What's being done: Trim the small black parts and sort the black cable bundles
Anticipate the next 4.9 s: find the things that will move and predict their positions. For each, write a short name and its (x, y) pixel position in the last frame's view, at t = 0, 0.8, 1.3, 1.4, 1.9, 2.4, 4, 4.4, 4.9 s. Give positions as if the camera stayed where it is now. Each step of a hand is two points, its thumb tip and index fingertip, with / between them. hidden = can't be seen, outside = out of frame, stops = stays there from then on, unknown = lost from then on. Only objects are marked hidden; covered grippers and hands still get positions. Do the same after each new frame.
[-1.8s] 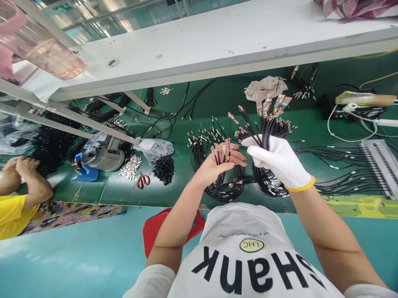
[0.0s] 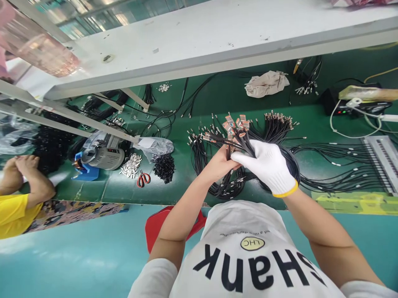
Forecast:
black cable bundle with metal connectors: (244, 151) (252, 152) (253, 154) (245, 158) (249, 155) (260, 154) (235, 150) (233, 153) (245, 145)
left hand: (245, 162)/(238, 160) (251, 162)/(243, 166) (246, 166)/(237, 172) (246, 167)/(238, 172) (244, 162)/(238, 172) (215, 144)/(220, 152) (256, 150)/(247, 137) (239, 130)/(229, 133) (277, 116)/(264, 110)
right hand: (236, 154)/(241, 155) (245, 149)/(241, 139) (242, 158)/(235, 149) (240, 160)/(237, 155) (242, 160)/(236, 154) (251, 153)/(246, 142) (231, 159)/(238, 168) (246, 168)/(240, 156) (235, 173)/(240, 157)

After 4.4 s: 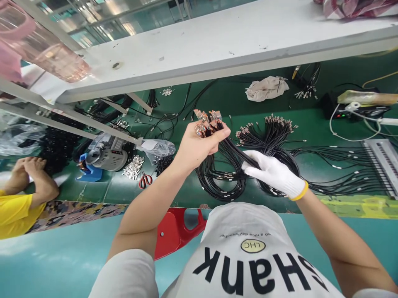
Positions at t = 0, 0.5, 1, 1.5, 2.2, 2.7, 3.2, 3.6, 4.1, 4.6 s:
black cable bundle with metal connectors: (233, 153) (243, 146) (287, 153) (297, 152) (282, 151) (280, 151) hidden hidden hidden hidden
left hand: (237, 131)/(228, 134) (271, 119)/(259, 113) (268, 172)/(266, 140) (271, 164)/(269, 154) (273, 149)/(272, 137) (271, 151)/(267, 138) (230, 201)/(232, 188) (227, 197)/(228, 193) (221, 195)/(223, 191) (224, 190)/(222, 188)
right hand: (245, 168)/(240, 156) (234, 173)/(239, 158) (254, 159)/(250, 158) (291, 149)/(281, 146) (289, 156)/(287, 145) (292, 157)/(295, 148) (247, 180)/(246, 173) (244, 183)/(244, 179) (231, 182)/(227, 180) (229, 185)/(227, 178)

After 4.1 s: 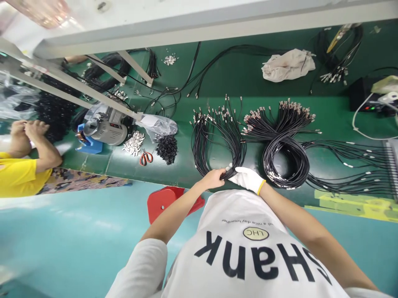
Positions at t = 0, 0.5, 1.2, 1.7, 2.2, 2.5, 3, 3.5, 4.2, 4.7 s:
left hand: (224, 182)/(226, 178) (227, 177)/(225, 174) (218, 165)/(217, 168) (230, 174)/(228, 173) (228, 172)/(224, 172) (232, 174)/(228, 174) (230, 172)/(227, 174) (228, 171)/(225, 173) (231, 173)/(228, 172) (231, 173)/(228, 175)

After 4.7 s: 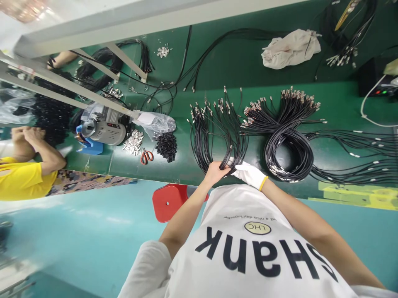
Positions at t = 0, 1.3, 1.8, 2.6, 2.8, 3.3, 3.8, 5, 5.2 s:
black cable bundle with metal connectors: (231, 163) (218, 145) (222, 165) (231, 160) (231, 159) (237, 160) (235, 161) (241, 158) (240, 160)
right hand: (236, 168)/(231, 160) (212, 138)/(207, 139) (223, 172)/(218, 169) (226, 165)/(224, 164) (227, 165)/(225, 163) (232, 167)/(227, 165) (233, 170)/(229, 168) (241, 163)/(232, 163) (238, 165)/(230, 165)

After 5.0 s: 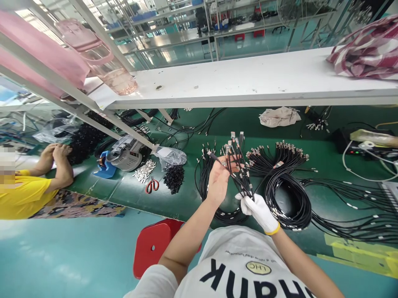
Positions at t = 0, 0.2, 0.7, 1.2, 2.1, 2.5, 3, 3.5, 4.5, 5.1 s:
black cable bundle with metal connectors: (246, 192) (245, 194) (244, 194) (242, 193) (246, 188) (248, 190) (251, 189) (246, 188) (252, 188) (264, 185)
left hand: (229, 169)/(231, 158) (236, 168)/(230, 158) (234, 164)/(228, 164) (236, 161)/(239, 163) (256, 180)/(260, 182) (260, 181)/(263, 180) (258, 177)/(260, 183) (251, 169)/(253, 173) (255, 179)/(261, 164) (263, 199)/(260, 188)
right hand: (245, 197)/(237, 198) (243, 199)/(235, 199) (250, 198)/(241, 195) (245, 203)/(239, 195) (248, 190)/(253, 194) (248, 188)/(251, 192) (244, 191)/(262, 195) (250, 200)/(253, 196) (242, 189)/(245, 197) (272, 168)/(261, 165)

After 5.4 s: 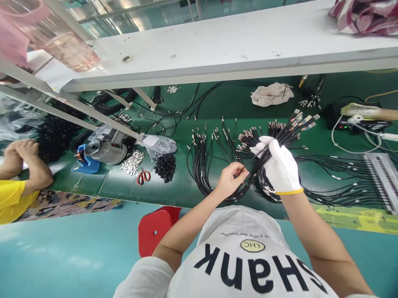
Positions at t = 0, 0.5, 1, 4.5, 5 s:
black cable bundle with metal connectors: (256, 166) (258, 165) (257, 167) (296, 211) (287, 199)
left hand: (251, 174)/(247, 174) (251, 170)/(250, 171) (254, 175)/(251, 177) (205, 161)/(212, 161) (192, 157)/(194, 161)
right hand: (275, 141)/(263, 139) (283, 140)/(271, 139) (288, 141)/(275, 138) unknown

